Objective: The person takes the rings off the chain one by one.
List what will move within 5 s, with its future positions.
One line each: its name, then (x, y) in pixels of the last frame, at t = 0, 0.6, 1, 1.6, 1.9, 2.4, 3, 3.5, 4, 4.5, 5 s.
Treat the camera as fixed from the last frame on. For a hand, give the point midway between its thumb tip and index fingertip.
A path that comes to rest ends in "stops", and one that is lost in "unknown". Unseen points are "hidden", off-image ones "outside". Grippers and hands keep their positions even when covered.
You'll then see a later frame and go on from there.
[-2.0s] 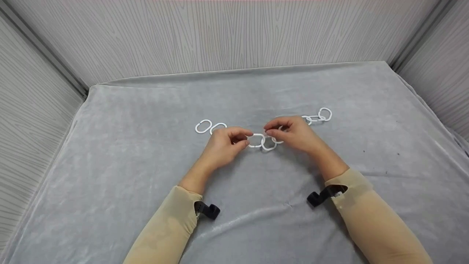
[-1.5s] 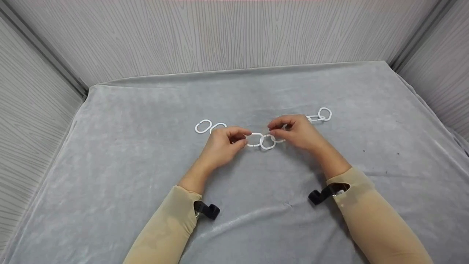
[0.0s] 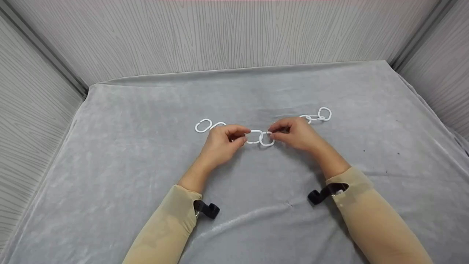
white plastic ring: (267, 139) (267, 138) (267, 137) (265, 139) (263, 141) (262, 142) stops
chain of white plastic rings: (302, 122) (302, 122) (302, 122) (298, 122) (296, 123) (294, 124) stops

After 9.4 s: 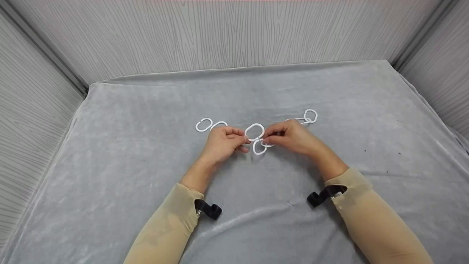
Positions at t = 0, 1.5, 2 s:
white plastic ring: (254, 132) (222, 112) (218, 117)
left hand: (244, 134) (212, 114) (207, 116)

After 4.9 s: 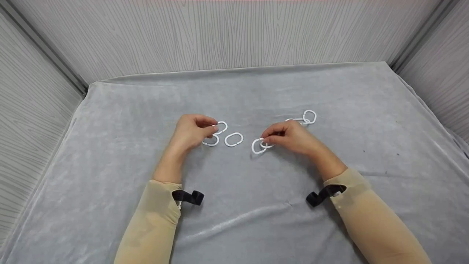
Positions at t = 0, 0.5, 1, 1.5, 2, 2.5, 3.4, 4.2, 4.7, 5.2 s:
white plastic ring: (259, 146) (259, 145) (258, 142) (258, 139) (257, 139) (256, 139) (255, 140) (255, 138) stops
left hand: (214, 124) (239, 133) (249, 140) (250, 140) (249, 139) (247, 140) (246, 140) (246, 139) stops
right hand: (260, 137) (260, 136) (261, 133) (262, 132) (261, 132) (263, 129) stops

